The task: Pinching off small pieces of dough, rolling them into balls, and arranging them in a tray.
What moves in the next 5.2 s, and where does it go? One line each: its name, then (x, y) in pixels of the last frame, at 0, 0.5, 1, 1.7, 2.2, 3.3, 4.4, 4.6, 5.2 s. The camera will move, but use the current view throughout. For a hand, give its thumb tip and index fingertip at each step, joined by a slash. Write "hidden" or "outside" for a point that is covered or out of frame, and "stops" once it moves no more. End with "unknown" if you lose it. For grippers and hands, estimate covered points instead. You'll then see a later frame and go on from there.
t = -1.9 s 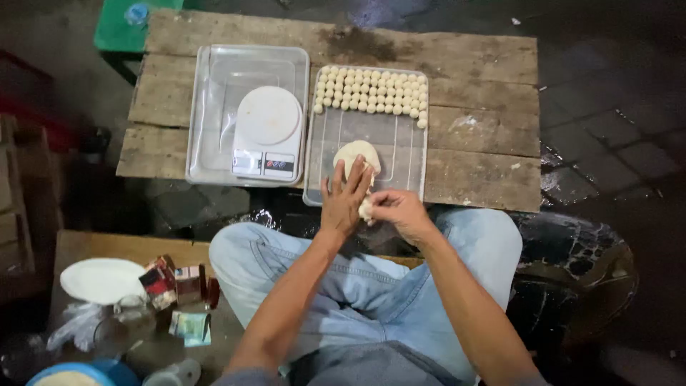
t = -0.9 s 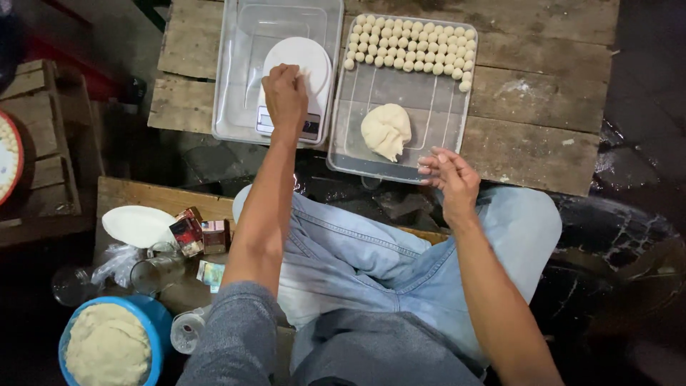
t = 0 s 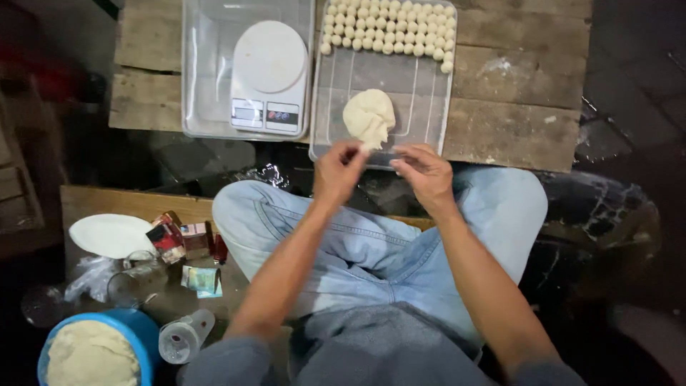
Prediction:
small dough ball: (364, 150) (387, 161) (388, 163) (392, 162) (388, 161) (376, 183) hidden hidden hidden
left hand: (368, 153)/(363, 150) (386, 169)/(382, 161) (388, 166)/(387, 158) (389, 163)/(389, 159) (389, 167)/(385, 149) (369, 181)/(375, 171) (362, 255)/(352, 186) (356, 179)/(382, 145) (399, 230)/(401, 215)
right hand: (391, 163)/(396, 148) (390, 165)/(390, 154) (388, 172)/(396, 158) (393, 165)/(398, 158) (396, 164)/(398, 156) (372, 188)/(377, 174) (373, 225)/(378, 156) (350, 258)/(354, 185) (355, 220)/(358, 179)

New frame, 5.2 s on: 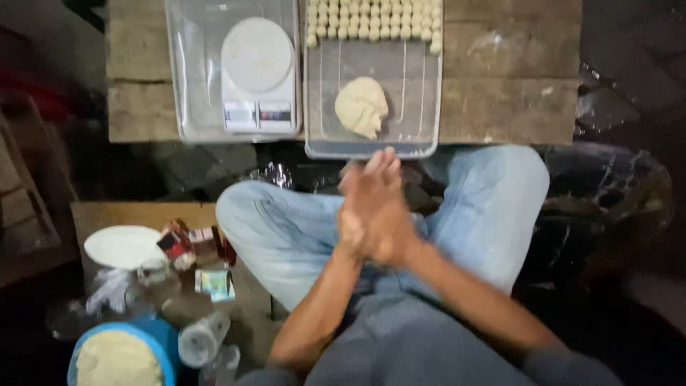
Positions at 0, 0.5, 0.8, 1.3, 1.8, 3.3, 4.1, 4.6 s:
large dough lump: (361, 105) (361, 105) (361, 105) (361, 105) (361, 105) (361, 105) (347, 100) (363, 121)
small dough ball: hidden hidden hidden hidden (313, 69) (290, 66) stops
left hand: (395, 220)/(395, 205) (354, 187)/(377, 176) (385, 204)/(390, 203) (320, 104)/(314, 84) (305, 69)/(307, 55) (363, 165)/(346, 138) (370, 170)/(328, 147) (369, 171)/(327, 147)
right hand: (347, 214)/(344, 174) (364, 197)/(360, 152) (373, 182)/(375, 139) (442, 142)/(436, 128) (441, 140)/(435, 132) (386, 155)/(397, 131) (340, 97)/(344, 84) (369, 141)/(366, 105)

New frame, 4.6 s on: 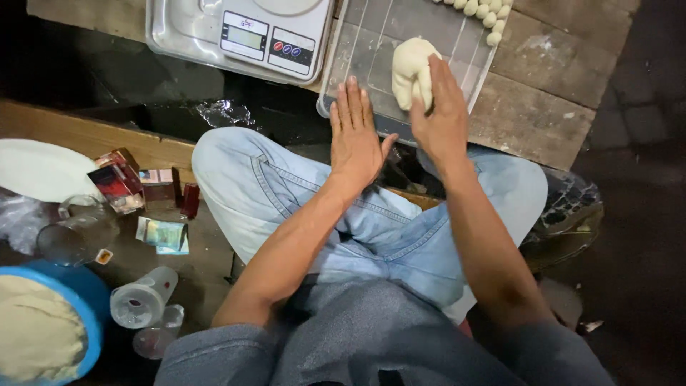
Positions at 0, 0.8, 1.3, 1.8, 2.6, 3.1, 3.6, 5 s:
large dough lump: (416, 73) (426, 46) (405, 25) (402, 70) (407, 71) (410, 67) (414, 66) (423, 63)
left hand: (396, 131)/(361, 89) (397, 133)/(361, 89) (377, 113)/(342, 56) (384, 132)/(347, 84) (387, 131)/(349, 82) (403, 124)/(416, 77) (394, 124)/(423, 79) (343, 30)/(338, 28)
right hand: (415, 99)/(433, 57) (425, 26)/(436, 17) (372, 53)/(411, 7) (384, 83)/(406, 49) (386, 111)/(415, 89) (422, 98)/(435, 85) (416, 105)/(434, 83) (435, 105)/(427, 91)

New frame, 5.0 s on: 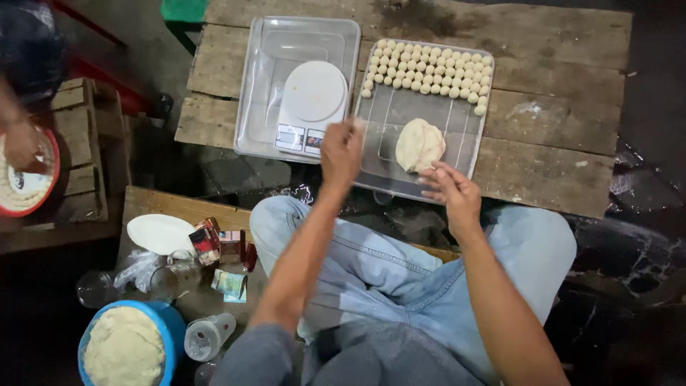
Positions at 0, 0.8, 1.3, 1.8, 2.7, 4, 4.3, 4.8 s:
small dough ball: (358, 125) (359, 126) (403, 191) (396, 199) (402, 186) (402, 188) (385, 181) (385, 181)
left hand: (358, 130)/(356, 129) (356, 132)/(353, 134) (402, 196)/(399, 184) (392, 192)/(393, 194) (399, 190)/(398, 182) (400, 189)/(400, 179) (385, 178)/(385, 170) (383, 183)/(383, 175)
right hand: (441, 171)/(436, 162) (416, 187)/(423, 172) (404, 200)/(405, 188) (397, 204)/(401, 181) (407, 191)/(409, 183) (403, 195)/(403, 185) (407, 192)/(407, 183) (410, 192)/(410, 184)

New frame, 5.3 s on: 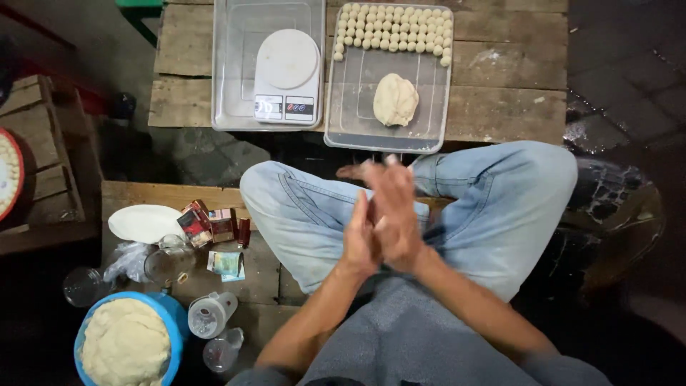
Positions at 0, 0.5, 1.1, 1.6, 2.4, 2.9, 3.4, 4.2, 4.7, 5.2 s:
large dough lump: (396, 100) (396, 100) (396, 100) (396, 100) (396, 100) (396, 100) (396, 100) (384, 94) (389, 92) (384, 79)
small dough ball: hidden hidden hidden hidden (338, 72) (343, 77) (334, 56) stops
left hand: (359, 187)/(389, 180) (342, 212)/(374, 171) (409, 238)/(422, 247) (405, 126)/(412, 123) (339, 89)/(339, 78) (342, 102)/(337, 84) (370, 140)/(366, 124) (388, 124)/(397, 88) (389, 116)/(396, 83) (393, 94)/(392, 78)
right hand: (382, 220)/(366, 172) (405, 260)/(387, 169) (422, 263)/(419, 176) (371, 114)/(384, 47) (450, 124)/(454, 131) (450, 117)/(452, 124) (444, 100)/(447, 106) (398, 113)/(397, 103) (406, 107)/(408, 102) (415, 81)/(407, 79)

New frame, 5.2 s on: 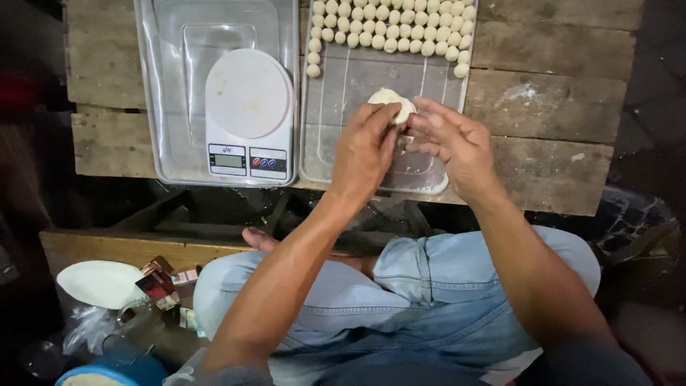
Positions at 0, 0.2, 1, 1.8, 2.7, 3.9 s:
small dough ball: hidden hidden hidden (426, 117) (255, 100) (403, 129)
left hand: (401, 130)/(402, 107) (403, 134)/(400, 111) (410, 136)/(408, 117) (380, 122)/(384, 101) (264, 95)/(262, 97) (401, 127)/(396, 119)
right hand: (435, 118)/(423, 98) (421, 126)/(426, 104) (417, 128)/(424, 100) (425, 126)/(433, 113) (410, 125)/(411, 111) (410, 141)/(415, 122)

